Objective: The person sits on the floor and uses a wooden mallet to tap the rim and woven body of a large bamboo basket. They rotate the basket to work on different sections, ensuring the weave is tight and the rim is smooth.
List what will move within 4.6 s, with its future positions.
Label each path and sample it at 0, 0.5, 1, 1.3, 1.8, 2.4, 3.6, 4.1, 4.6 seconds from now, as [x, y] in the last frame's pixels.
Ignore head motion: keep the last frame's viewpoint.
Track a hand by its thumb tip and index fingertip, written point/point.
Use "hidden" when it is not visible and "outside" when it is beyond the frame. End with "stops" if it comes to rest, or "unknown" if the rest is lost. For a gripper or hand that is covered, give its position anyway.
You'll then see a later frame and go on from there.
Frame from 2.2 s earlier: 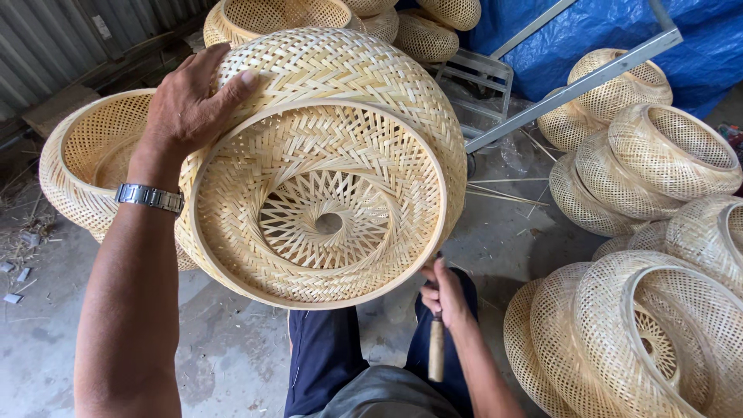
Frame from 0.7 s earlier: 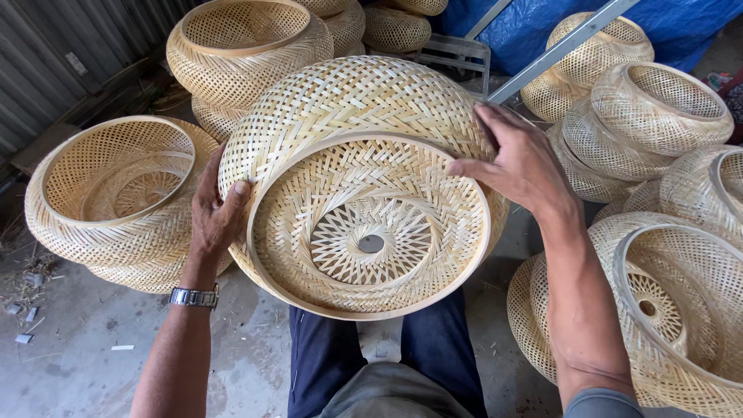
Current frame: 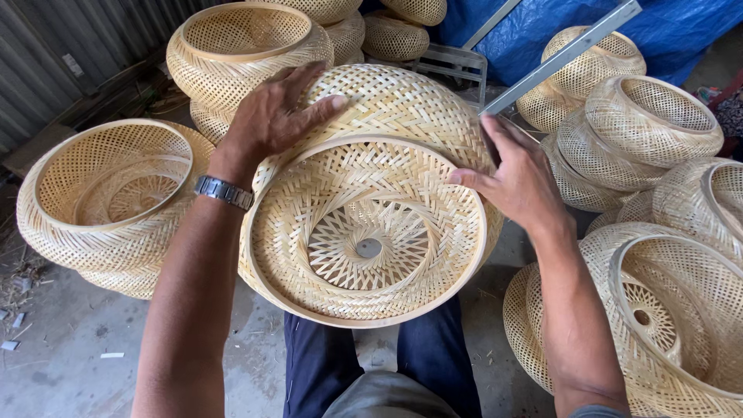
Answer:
large woven bamboo basket: [369, 197] [364, 197] [354, 200] [353, 202] [353, 203] [352, 202] [354, 199] stops
wooden-handled knife: hidden [484, 219] [467, 203] [462, 203] [462, 202] [433, 219] [466, 248] [454, 238] hidden
left hand: [336, 108]/[321, 61] [330, 111]/[312, 68] [325, 115]/[309, 71] [328, 116]/[308, 72] [329, 118]/[307, 75] [328, 119]/[309, 75] [321, 113]/[305, 69] [323, 115]/[304, 71] [334, 141]/[304, 73]
right hand: [454, 176]/[492, 111] [416, 209]/[409, 163] [385, 186]/[361, 145] [388, 185]/[361, 155] [381, 189]/[361, 151] [364, 203]/[338, 181] [428, 219]/[441, 182] [415, 209]/[420, 164] [416, 211]/[417, 171]

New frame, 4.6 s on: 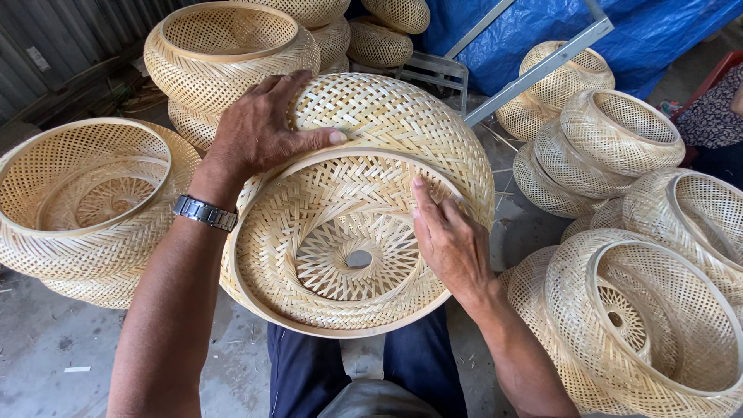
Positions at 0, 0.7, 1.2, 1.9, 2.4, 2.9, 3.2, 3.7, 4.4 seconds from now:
wooden-handled knife: hidden hidden [417, 267] [424, 277] [417, 263] [416, 258] [412, 273] [406, 299] [397, 334]
right hand: [415, 218]/[418, 179] [345, 302]/[330, 269] [392, 221]/[401, 181] [388, 234]/[387, 205] [378, 232]/[393, 189] [379, 229]/[392, 184] [379, 227]/[381, 188] [380, 230]/[381, 197] [346, 324]/[329, 296]

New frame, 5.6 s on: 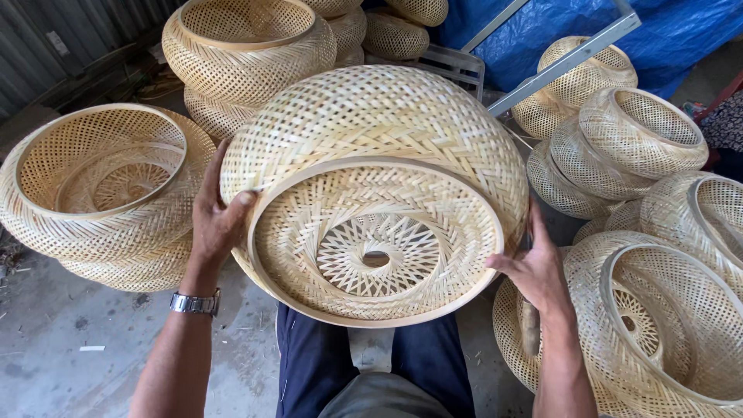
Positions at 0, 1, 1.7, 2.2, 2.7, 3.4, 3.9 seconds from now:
large woven bamboo basket: [374, 197] [372, 186] [378, 181] [378, 181] [373, 182] stops
wooden-handled knife: [528, 290] [517, 274] [440, 369] [448, 335] [479, 227] [426, 300] [455, 232]
left hand: [254, 193]/[225, 140] [334, 100]/[313, 56] [342, 94]/[321, 52] stops
right hand: [489, 256]/[525, 191] [471, 230]/[527, 181] [442, 320]/[425, 303] [438, 302]/[435, 272] [412, 221]/[391, 184] [369, 311]/[339, 298] [389, 227]/[371, 181]

